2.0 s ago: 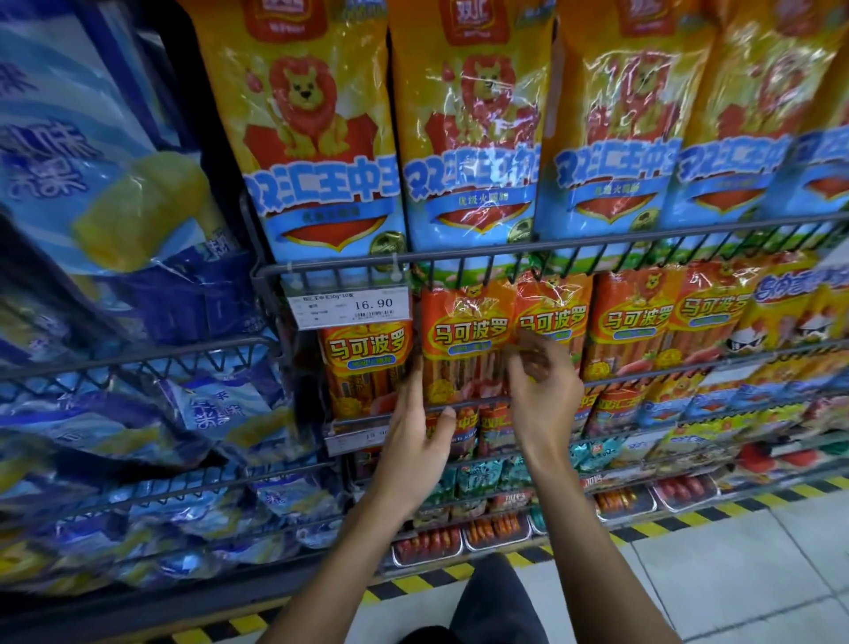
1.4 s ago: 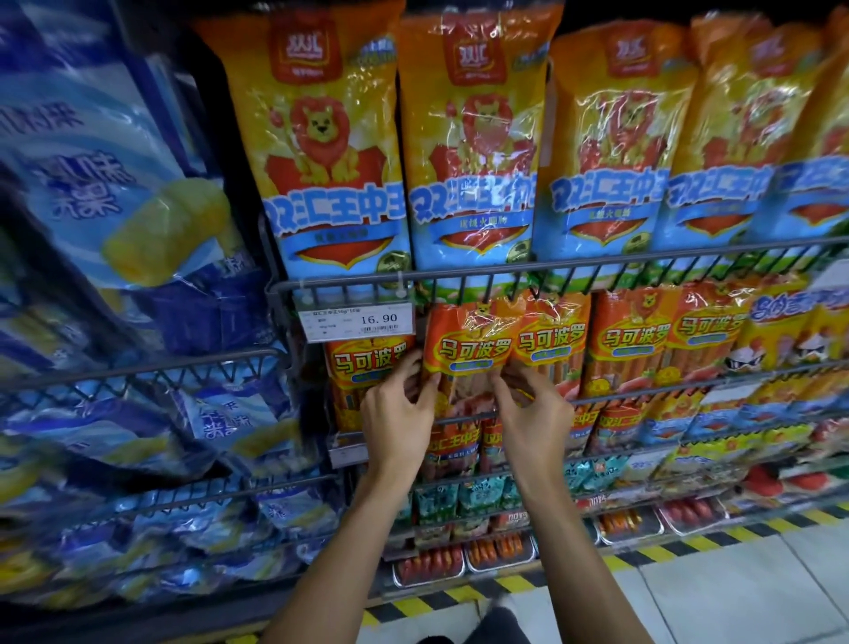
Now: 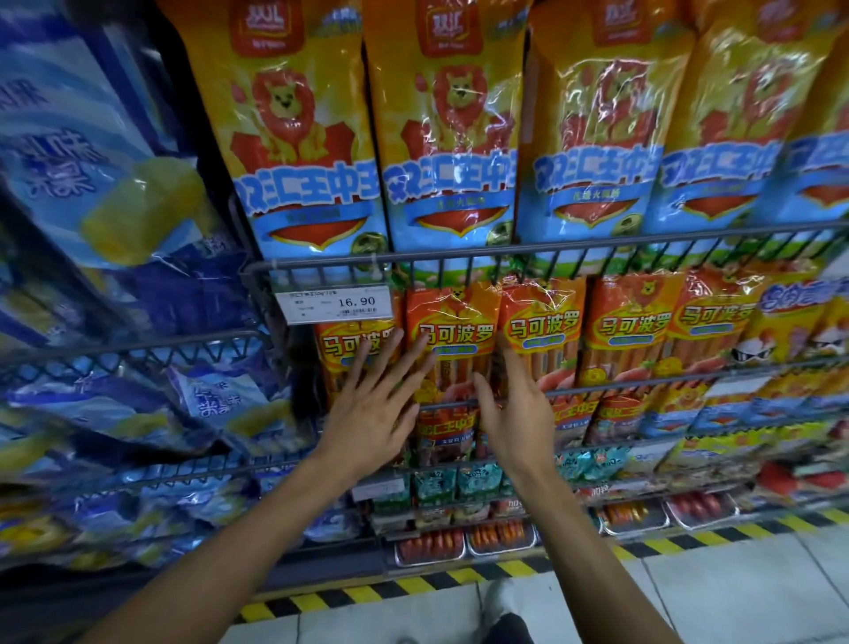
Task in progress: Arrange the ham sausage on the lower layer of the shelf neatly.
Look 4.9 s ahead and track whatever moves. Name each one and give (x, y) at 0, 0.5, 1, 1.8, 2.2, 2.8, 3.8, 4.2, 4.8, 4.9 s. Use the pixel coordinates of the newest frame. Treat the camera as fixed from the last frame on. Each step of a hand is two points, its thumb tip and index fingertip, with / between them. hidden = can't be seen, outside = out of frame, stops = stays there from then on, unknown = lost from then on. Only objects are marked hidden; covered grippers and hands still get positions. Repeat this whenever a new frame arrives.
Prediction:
orange Marco Polo sausage pack: (451, 343) (445, 341) (434, 337) (438, 329) (447, 335) (443, 343) stops
left hand: (421, 401)/(428, 348) (434, 362)/(432, 305) (421, 361)/(419, 304) (435, 344)/(415, 290) (440, 349)/(413, 292) (519, 392)/(521, 343) (517, 368)/(499, 349) (520, 352)/(503, 339) (504, 363)/(505, 348) (519, 377)/(522, 351)
right hand: (478, 373)/(497, 336) (447, 353)/(477, 302) (455, 345)/(473, 297) (456, 325)/(470, 291) (464, 355)/(483, 305) (533, 382)/(573, 342) (559, 384)/(588, 340) (555, 378)/(586, 336) (549, 388)/(581, 344) (554, 389)/(581, 346)

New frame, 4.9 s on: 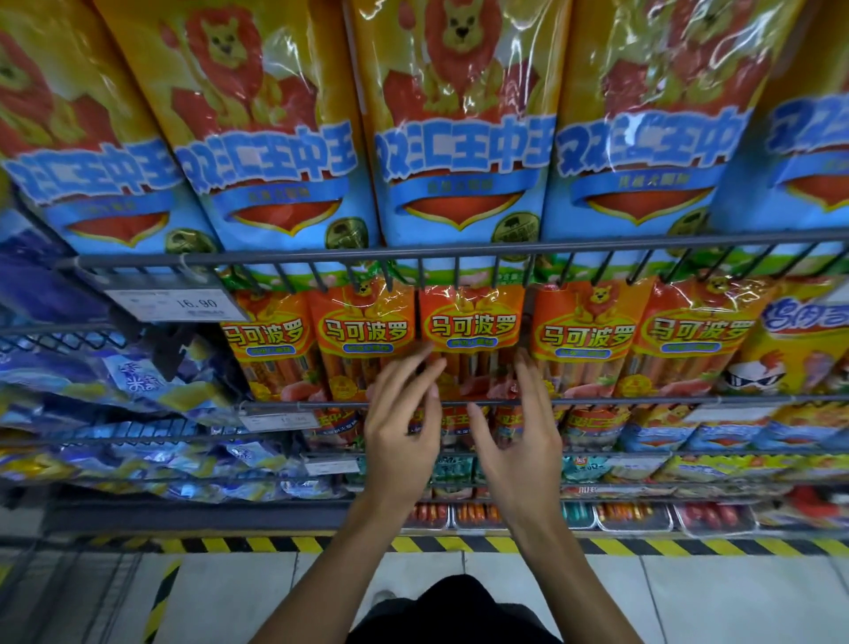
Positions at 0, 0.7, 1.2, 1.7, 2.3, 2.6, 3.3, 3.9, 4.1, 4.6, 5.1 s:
left hand: (435, 386)/(439, 357) (441, 346)/(430, 288) (558, 382)/(569, 320) (575, 349)/(585, 284) (577, 392)/(541, 337) (572, 394)/(537, 343) (582, 427)/(608, 382) (628, 423)/(656, 374) (642, 409)/(670, 371) (712, 360)/(714, 297) (725, 386)/(734, 331)
right hand: (472, 403)/(516, 355) (471, 339)/(503, 286) (593, 348)/(625, 296) (618, 341)/(643, 284) (608, 399)/(635, 358) (603, 401)/(625, 362) (671, 416)/(704, 373) (696, 425)/(721, 369) (706, 396)/(726, 344) (734, 359)/(754, 296) (812, 401)/outside

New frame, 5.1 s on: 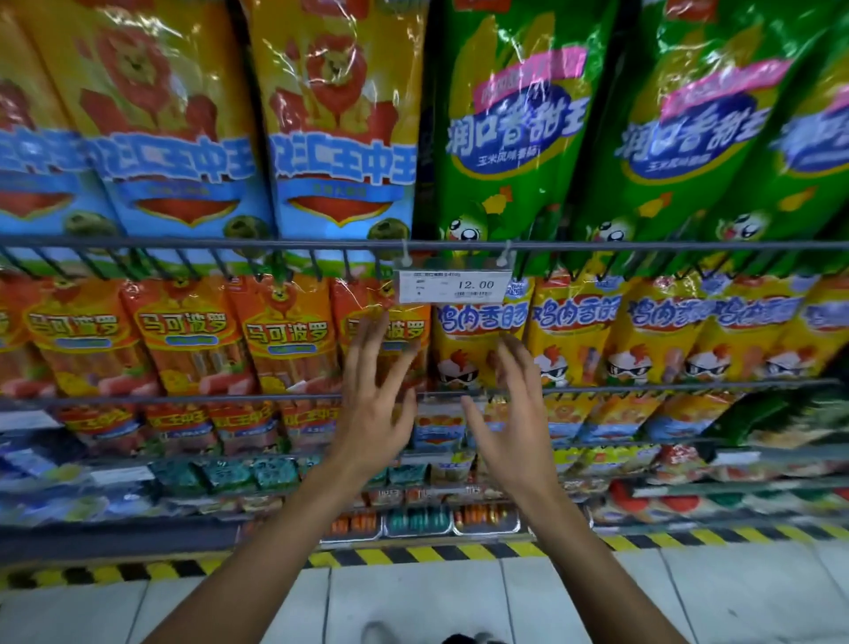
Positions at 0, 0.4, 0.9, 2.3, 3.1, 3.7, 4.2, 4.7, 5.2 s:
left hand: (411, 380)/(410, 332) (430, 395)/(432, 345) (445, 401)/(459, 347) (525, 393)/(546, 343) (588, 399)/(600, 356) (679, 372)/(691, 322) (699, 368)/(705, 319) (691, 370)/(693, 319) (782, 381)/(804, 334)
right hand: (461, 391)/(493, 337) (487, 379)/(511, 349) (518, 357)/(520, 347) (571, 381)/(605, 345) (686, 375)/(703, 343) (717, 347)/(757, 297) (714, 345)/(758, 296) (708, 383)/(742, 326) (806, 376)/outside

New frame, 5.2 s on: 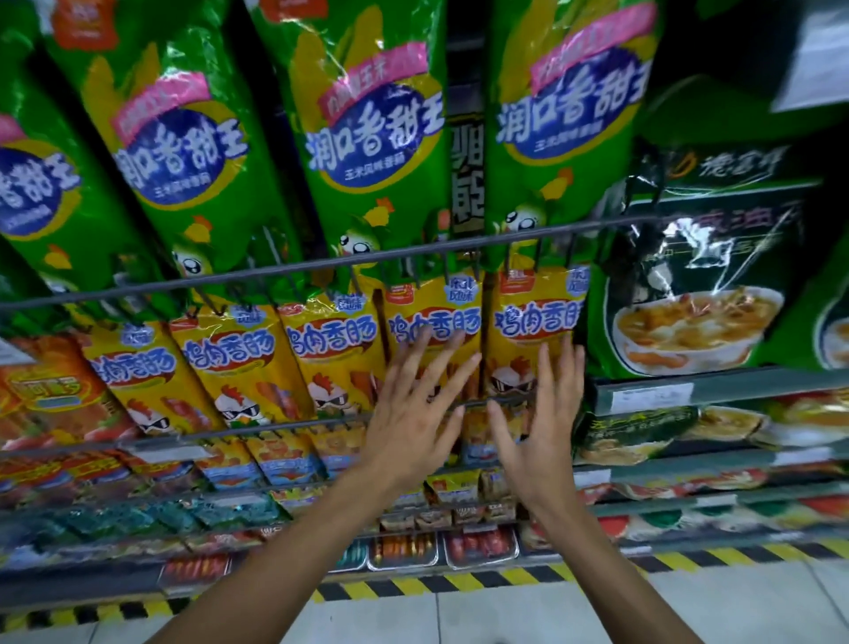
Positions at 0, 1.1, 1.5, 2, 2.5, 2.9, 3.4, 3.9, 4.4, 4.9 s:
orange and blue sausage pack: (511, 425) (511, 425) (511, 425) (511, 425) (493, 435) (489, 434) (495, 434) (510, 432) stops
left hand: (466, 403)/(472, 349) (485, 402)/(498, 352) (481, 404)/(497, 357) (474, 410)/(491, 367) (472, 496)/(466, 445) (487, 467)/(452, 434) (502, 466)/(470, 439) (507, 467)/(493, 447) (506, 479)/(490, 449) (406, 479)/(371, 449)
right hand: (494, 395)/(548, 343) (562, 366)/(565, 325) (542, 363)/(574, 319) (546, 416)/(555, 368) (519, 460)/(532, 425) (504, 446)/(517, 433) (524, 440)/(533, 443) (536, 444)/(544, 455) (539, 455)/(545, 456) (460, 478)/(464, 448)

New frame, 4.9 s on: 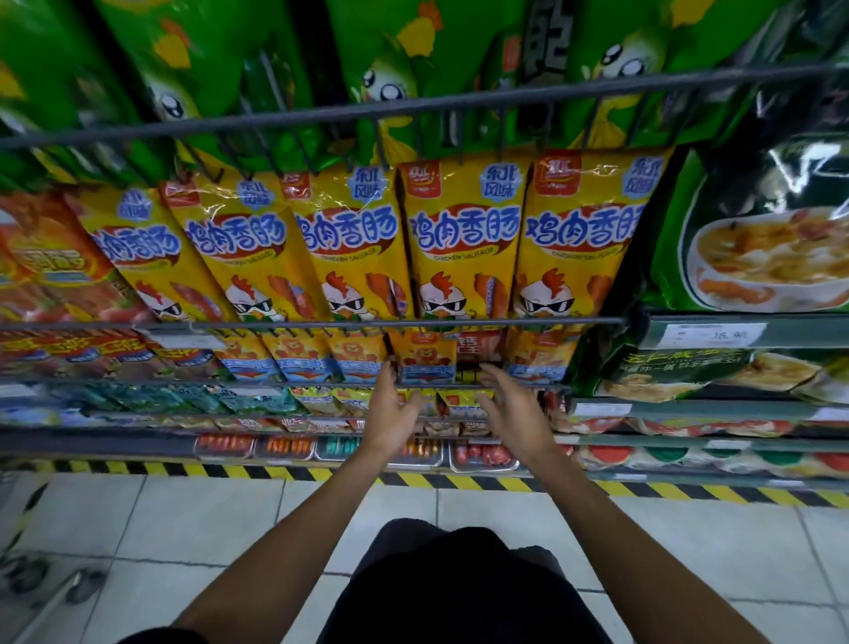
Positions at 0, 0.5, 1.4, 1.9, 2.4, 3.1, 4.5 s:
orange and blue sausage pack: (426, 356) (430, 357) (460, 355) (464, 355) stops
orange and blue sausage pack: (358, 355) (358, 355) (358, 355) (358, 355) (358, 355) (359, 356) (393, 356)
left hand: (420, 389)/(387, 357) (416, 382)/(403, 353) (447, 381)/(425, 356) (445, 392)/(425, 359) (357, 408)/(343, 371) (349, 378)/(339, 355) (378, 388)/(359, 356)
right hand: (476, 395)/(483, 366) (453, 365)/(456, 381) (485, 365)/(491, 379) (486, 375)/(491, 380) (443, 403)/(442, 379) (386, 364)/(389, 376) (407, 376)/(415, 390)

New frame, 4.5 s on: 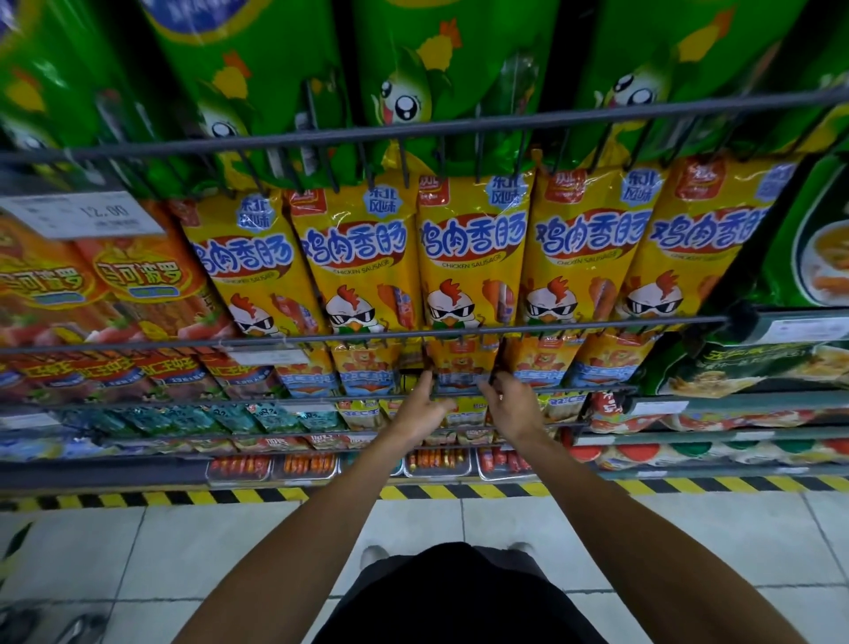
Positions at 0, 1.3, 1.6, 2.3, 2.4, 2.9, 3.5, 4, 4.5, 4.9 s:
orange and blue sausage pack: (366, 368) (364, 369) (379, 369) (391, 368) stops
orange and blue sausage pack: (306, 373) (306, 373) (306, 373) (306, 373) (306, 373) (306, 373) (309, 376) (314, 373) (322, 376) (324, 374)
left hand: (458, 397)/(428, 366) (349, 393)/(330, 363) (370, 397)/(353, 367) (376, 398)/(359, 371) (376, 399)/(358, 371) (377, 403)/(357, 368) (294, 400)/(270, 373) (283, 388)/(278, 366) (291, 397)/(288, 372) (294, 410)/(293, 377)
right hand: (482, 384)/(489, 397) (383, 373)/(394, 382) (404, 373)/(412, 383) (416, 376)/(418, 389) (416, 375)/(418, 389) (403, 389)/(420, 378) (327, 389)/(346, 378) (333, 375)/(333, 388) (337, 374)/(342, 383) (336, 379)/(348, 387)

